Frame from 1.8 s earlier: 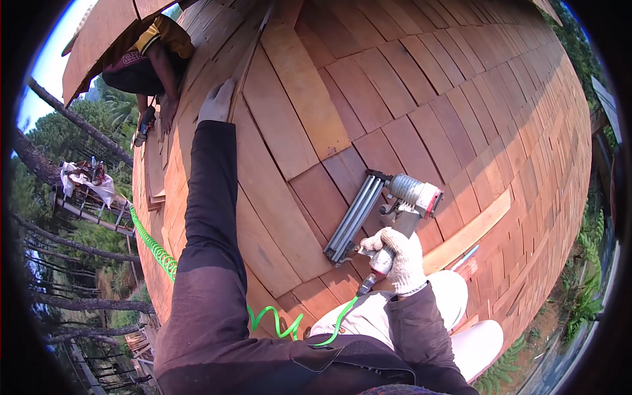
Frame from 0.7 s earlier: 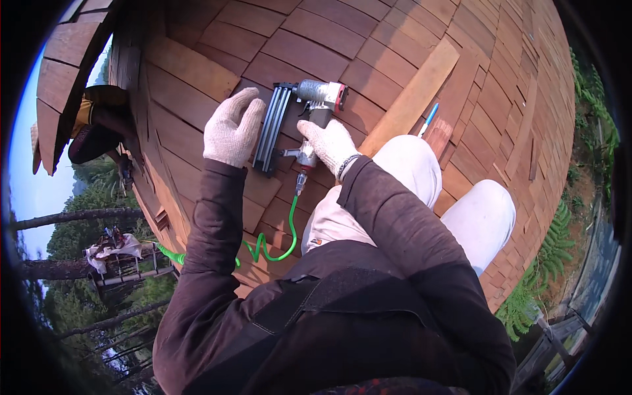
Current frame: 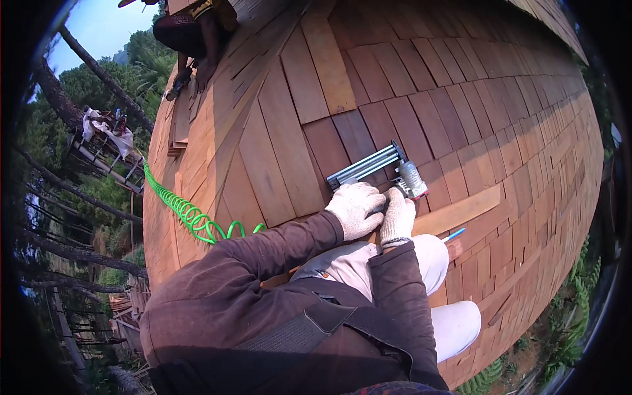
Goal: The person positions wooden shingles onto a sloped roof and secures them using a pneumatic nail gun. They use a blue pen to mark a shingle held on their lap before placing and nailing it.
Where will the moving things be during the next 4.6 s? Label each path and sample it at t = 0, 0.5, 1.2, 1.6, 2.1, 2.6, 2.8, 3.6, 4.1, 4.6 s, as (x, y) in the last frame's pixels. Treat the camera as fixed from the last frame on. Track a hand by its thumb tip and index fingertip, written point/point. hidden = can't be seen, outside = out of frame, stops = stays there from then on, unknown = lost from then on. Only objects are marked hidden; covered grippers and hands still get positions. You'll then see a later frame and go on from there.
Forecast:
long light wooden shingle: (449, 214) (449, 214) (449, 214) (465, 211) (465, 206) (487, 192) (483, 185) (451, 156) (429, 193) (402, 96)
blue pen: (453, 236) (453, 236) (457, 230) hidden hidden hidden hidden hidden (466, 266) (471, 181)
left hand: (380, 218)/(382, 200) (377, 223)/(382, 204) (438, 235)/(442, 215) (443, 232)/(450, 200) (433, 232)/(456, 198) (440, 219)/(458, 188) (451, 202)/(473, 167) (474, 156)/(469, 127) (407, 207)/(457, 175) (362, 113)/(381, 61)
right hand: (391, 190)/(391, 193) (391, 197)/(401, 200) (454, 230)/(461, 237) (454, 230)/(462, 234) (462, 222)/(467, 226) (508, 210)/(510, 204) (501, 224)/(505, 218) (488, 228)/(492, 217) (515, 236)/(499, 231) (525, 136)/(510, 136)

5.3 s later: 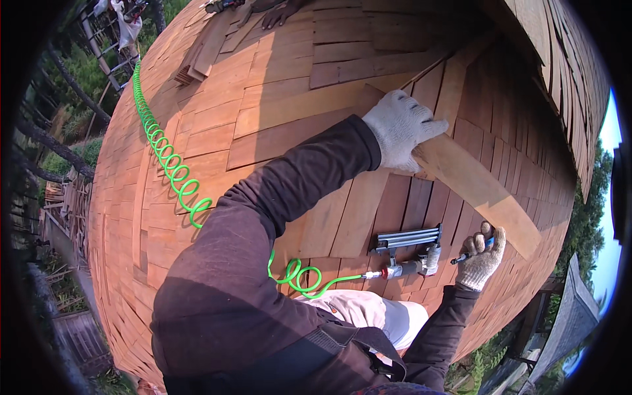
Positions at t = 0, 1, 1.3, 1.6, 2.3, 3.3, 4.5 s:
long light wooden shingle: (454, 164) (381, 62) (395, 63) (393, 56) (403, 55) (398, 52) (400, 49)
left hand: (414, 167)/(443, 126) (375, 59)/(365, 31) (386, 57)/(380, 40) (388, 53)/(381, 38) (400, 59)/(388, 35) (395, 53)/(380, 31) (395, 52)/(386, 35)
right hand: (503, 233)/(497, 229) (464, 357)/(471, 353) (456, 362)/(461, 360) (472, 350)/(469, 349) (460, 359)/(460, 357) (446, 365)/(454, 361) (447, 357)/(452, 353)

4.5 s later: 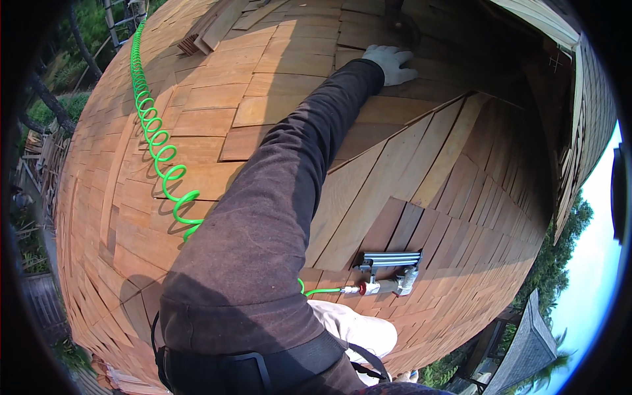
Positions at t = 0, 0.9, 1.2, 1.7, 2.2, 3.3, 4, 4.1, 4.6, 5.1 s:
long light wooden shingle: (420, 71) (417, 69) (421, 72) (419, 67) (417, 70) (423, 89) (418, 88) (415, 85) (420, 77) (432, 73)
blue pen: hidden (420, 345) (414, 355) (413, 357) (410, 356) (412, 365) (409, 360) (409, 359) (408, 359) (408, 352)
left hand: (414, 74)/(408, 54) (406, 72)/(405, 52) (412, 74)/(409, 56) (409, 73)/(409, 54) (409, 69)/(409, 57) (437, 81)/(416, 63) (453, 99)/(429, 62) (454, 104)/(430, 64) (442, 101)/(428, 59) (449, 109)/(436, 62)
right hand: (408, 372)/(412, 369) (415, 345)/(418, 341) (410, 351)/(412, 348) (408, 353)/(410, 350) (405, 354)/(407, 351) (408, 362)/(410, 360) (402, 361)/(405, 355) (402, 360)/(406, 354) (406, 356)/(406, 354) (407, 349)/(404, 350)

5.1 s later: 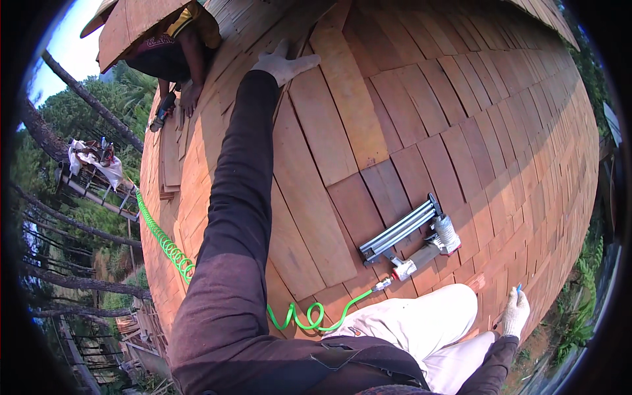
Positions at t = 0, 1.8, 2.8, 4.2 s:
long light wooden shingle: (281, 57) hidden (273, 57) (292, 67)
blue pen: (518, 292) (492, 231) (482, 236) (410, 61)
left hand: (319, 62)/(282, 43) (270, 40)/(252, 36) (314, 59)/(272, 47) (318, 54)/(287, 44)
right hand: (515, 290)/(513, 293) (488, 234)/(493, 218) (485, 240)/(490, 225) (394, 64)/(387, 60)

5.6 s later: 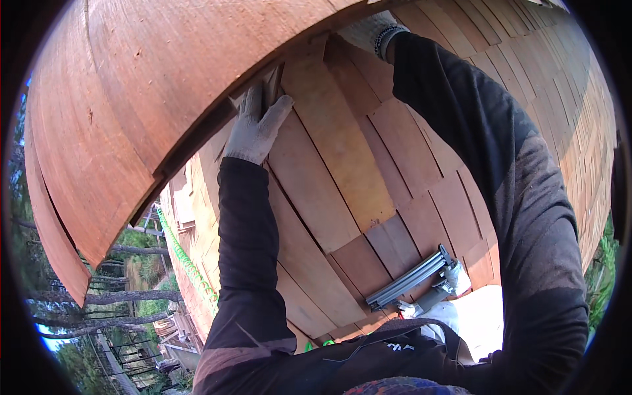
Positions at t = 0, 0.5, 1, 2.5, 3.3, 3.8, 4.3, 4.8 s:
long light wooden shingle: (269, 87) (255, 100) hidden (260, 134) (241, 173) (237, 165) (225, 97) (216, 45)
blue pen: hidden hidden hidden (268, 83) (296, 106) (317, 125) (552, 268) (546, 330)
left hand: (286, 101)/(258, 82) (272, 114)/(242, 95) (280, 112)/(251, 95) (281, 103)/(258, 87) (279, 104)/(264, 88) (282, 107)/(268, 92) (238, 104)/(234, 87) (225, 85)/(213, 80)
right hand: (343, 12)/(344, 11) (329, 46)/(329, 39) (336, 43)/(333, 32) (269, 100)/(266, 89) (265, 108)/(276, 101) (315, 143)/(304, 126) (543, 278)/(551, 264) (545, 328)/(552, 318)

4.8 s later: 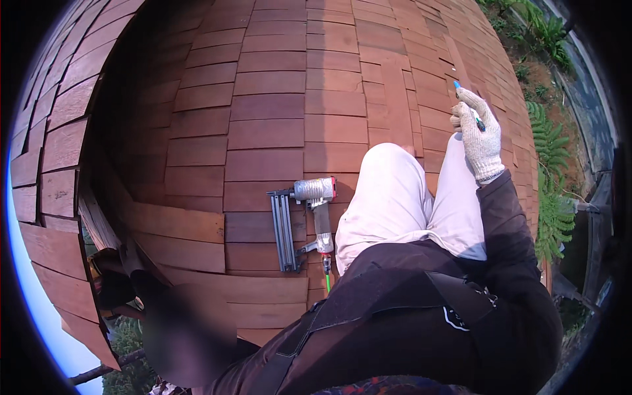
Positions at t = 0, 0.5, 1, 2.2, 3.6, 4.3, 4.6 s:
long light wooden shingle: (104, 225) (132, 263) (267, 178) (381, 156) (380, 147) (402, 133) (397, 131)
blue pen: (469, 106) (461, 108) (441, 94) (439, 124) (435, 122) (443, 127) (446, 122)
left hand: (128, 239)/(123, 243) (132, 270)/(132, 271) (256, 185)/(279, 183) (369, 142)/(404, 173) (376, 156)/(405, 177) (366, 155)/(409, 165) (382, 167)/(383, 168)
right hand: (462, 108)/(459, 93) (464, 100)/(455, 93) (453, 97)/(437, 83) (447, 126)/(435, 105) (443, 115)/(430, 105) (421, 110)/(412, 119) (427, 105)/(417, 105)

